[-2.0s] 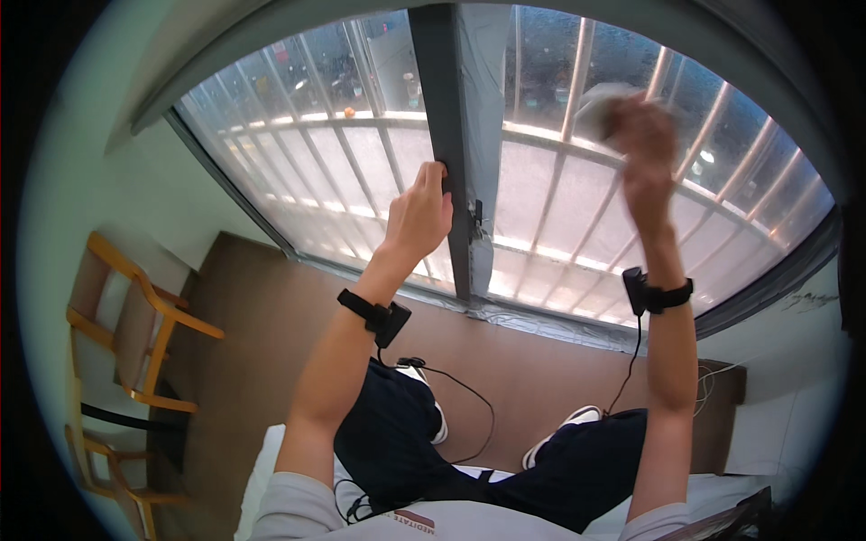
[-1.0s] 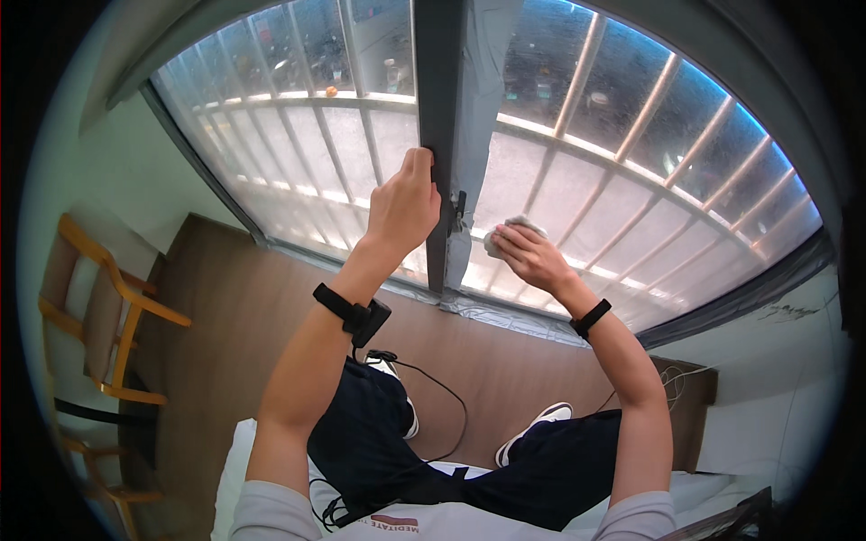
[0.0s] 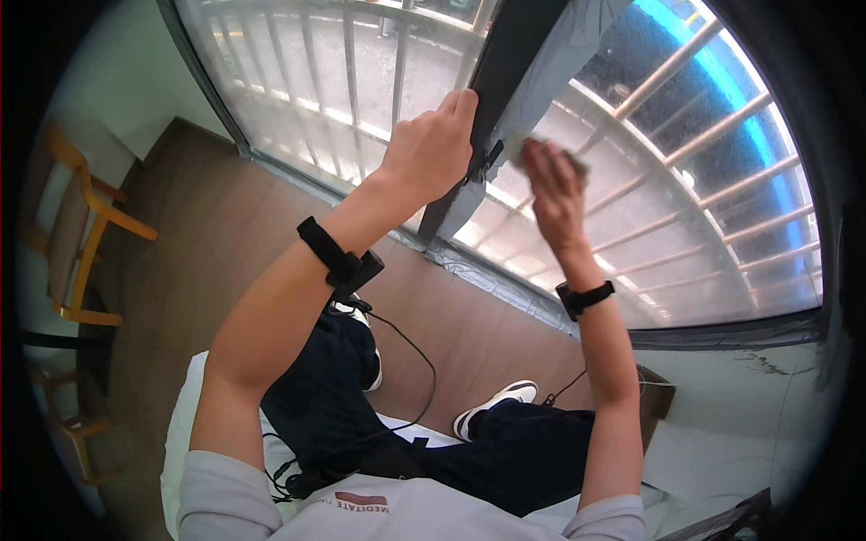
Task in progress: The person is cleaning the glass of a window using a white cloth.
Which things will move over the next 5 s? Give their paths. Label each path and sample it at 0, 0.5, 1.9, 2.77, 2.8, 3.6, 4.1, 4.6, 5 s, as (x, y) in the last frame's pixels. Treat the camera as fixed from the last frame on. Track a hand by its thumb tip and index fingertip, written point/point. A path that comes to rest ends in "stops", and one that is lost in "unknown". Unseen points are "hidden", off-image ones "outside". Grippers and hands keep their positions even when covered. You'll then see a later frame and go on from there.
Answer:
white cloth: (539, 156) (529, 197) (618, 176) (598, 185) (596, 184) (595, 185) (598, 186) (594, 181) (517, 236)
left hand: (464, 138)/(464, 112) (472, 137)/(466, 112) (464, 164)/(437, 179) (478, 150)/(476, 189) (479, 150)/(476, 190) (473, 182)/(434, 185) (462, 175)/(432, 183) (461, 177)/(428, 184) (456, 176)/(423, 173)
right hand: (538, 175)/(527, 155) (543, 215)/(529, 193) (608, 193)/(608, 170) (590, 202)/(589, 179) (590, 202)/(589, 178) (587, 201)/(587, 179) (588, 202)/(587, 179) (582, 199)/(582, 176) (514, 248)/(505, 231)

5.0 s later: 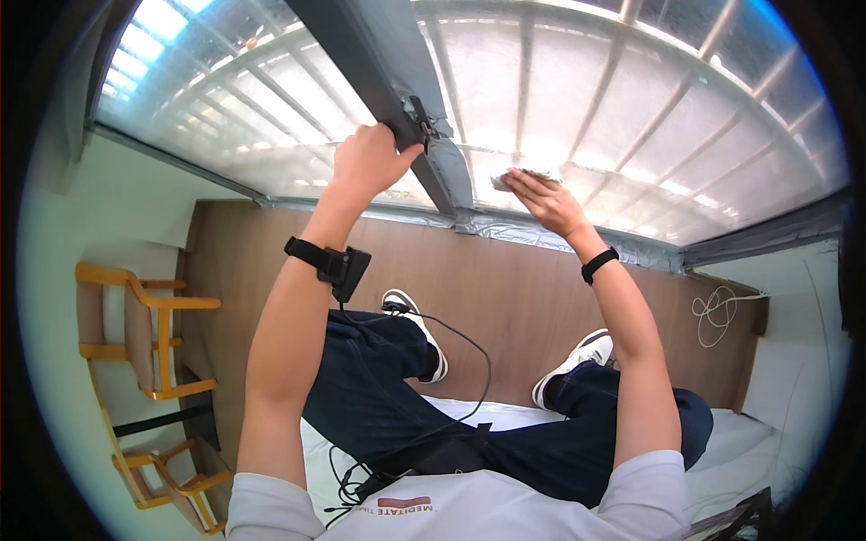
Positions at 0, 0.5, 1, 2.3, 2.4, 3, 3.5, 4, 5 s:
white cloth: (522, 179) (528, 39) (499, 67) (495, 191) (494, 194) (533, 203) (634, 218) (493, 138) (495, 164)
left hand: (416, 147)/(386, 159) (402, 99)/(380, 122) (405, 96)/(382, 114) (400, 97)/(379, 115) (401, 96)/(379, 115) (402, 94)/(381, 113) (388, 91)/(371, 106) (397, 88)/(383, 101) (394, 90)/(381, 107)
right hand: (525, 192)/(507, 177) (562, 95)/(518, 40) (511, 94)/(478, 74) (496, 210)/(482, 196) (498, 213)/(484, 199) (543, 228)/(543, 222) (632, 241)/(630, 235) (509, 166)/(485, 153) (507, 185)/(492, 175)

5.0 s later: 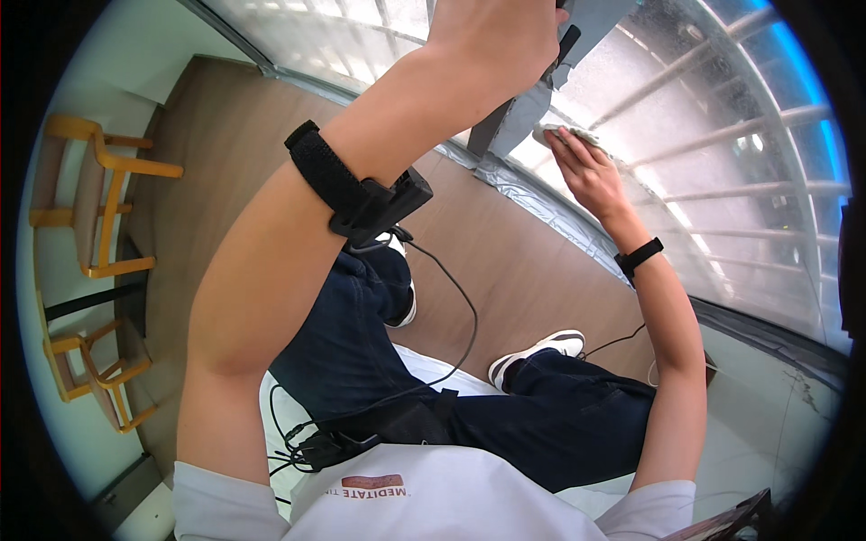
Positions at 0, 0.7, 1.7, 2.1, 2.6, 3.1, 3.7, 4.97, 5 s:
white cloth: (566, 135) (620, 219) hidden (750, 126) (610, 177) (649, 248) (766, 181) (639, 204) (638, 204)
left hand: (557, 11)/(525, 18) (556, 10)/(521, 15) (550, 6)/(517, 10) (551, 8)/(517, 13) (552, 9)/(518, 13) (560, 17)/(517, 16) (549, 7)/(521, 13) (538, 11)/(507, 11) (538, 11)/(507, 11)
right hand: (567, 161)/(557, 143) (622, 241)/(619, 227) unknown

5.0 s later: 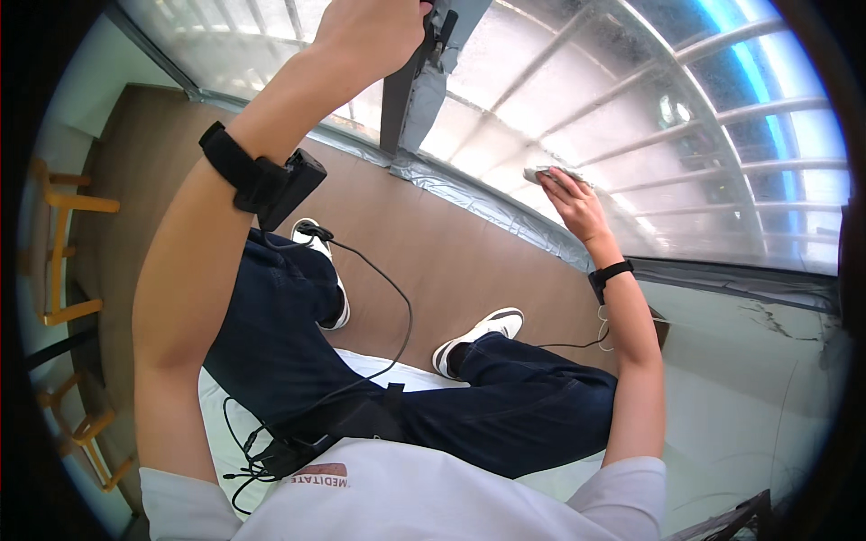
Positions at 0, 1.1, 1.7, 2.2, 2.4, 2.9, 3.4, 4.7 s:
white cloth: (552, 174) (561, 189) (714, 135) (583, 145) (558, 174) (605, 245) (680, 155) (597, 228)
left hand: (421, 3)/(394, 8) outside/(396, 6) (444, 11)/(394, 5) (431, 16)/(385, 3) (423, 18)/(383, 4) (429, 25)/(390, 5) (422, 25)/(383, 3) (416, 28)/(380, 6)
right hand: (555, 196)/(546, 184) (592, 209)/(568, 187) (704, 172)/(705, 132) (580, 168)/(570, 155) (562, 196)/(551, 181) (595, 260)/(597, 260) (675, 193)/(678, 168) (596, 245)/(591, 233)

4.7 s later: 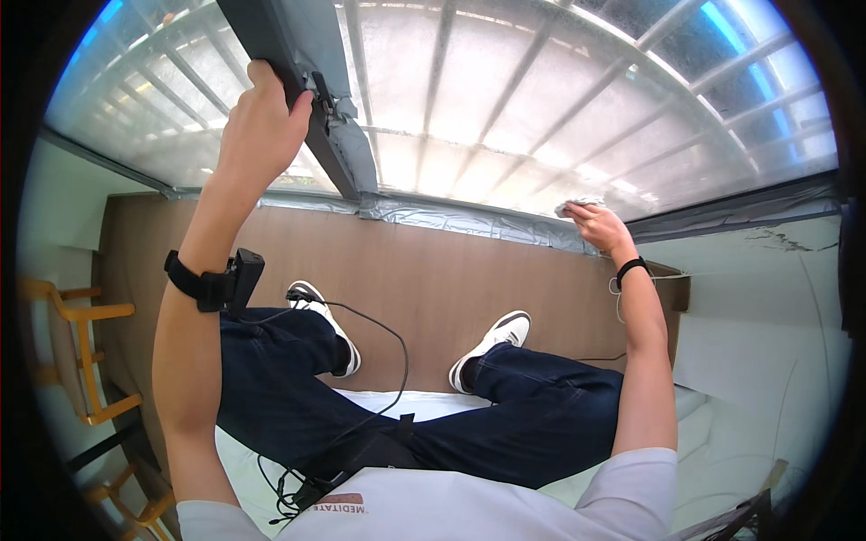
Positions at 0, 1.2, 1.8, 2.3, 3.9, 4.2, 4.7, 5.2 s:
white cloth: (578, 207) (752, 191) (641, 223) (596, 220) (564, 223) (461, 209) (654, 252) (650, 221)
left hand: (307, 91)/(271, 84) (281, 87)/(244, 90) (287, 82)/(244, 90) (302, 87)/(261, 87) (305, 83)/(251, 90) (308, 91)/(260, 92) (293, 84)/(253, 87) (305, 87)/(257, 95)
right hand: (582, 224)/(574, 213) (734, 196)/(747, 185) (627, 223)/(645, 218) (584, 219)/(597, 217) (561, 218)/(566, 217) (459, 212)/(468, 208) (646, 248)/(655, 251) (643, 213)/(652, 214)

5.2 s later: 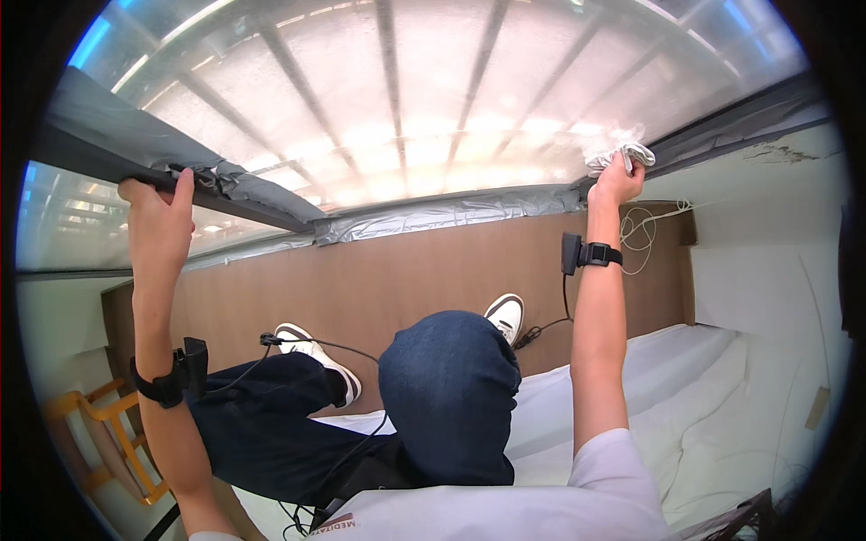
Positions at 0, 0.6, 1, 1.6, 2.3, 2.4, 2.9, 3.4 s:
white cloth: (624, 157) (372, 170) (533, 175) (649, 139) (352, 139) (289, 184) (515, 154) (619, 53)
left hand: (184, 170)/(153, 194) (182, 170)/(152, 188) (175, 179)/(147, 188) (182, 176)/(157, 189) (183, 192)/(162, 184) (183, 208)/(165, 195) (58, 335)/(69, 329) unknown
right hand: (613, 150)/(624, 149) (379, 183)/(378, 173) (533, 189)/(541, 176) (641, 134)/(649, 130) (358, 150)/(358, 145) (316, 190)/(309, 184) (534, 155)/(535, 151) (632, 65)/(618, 19)

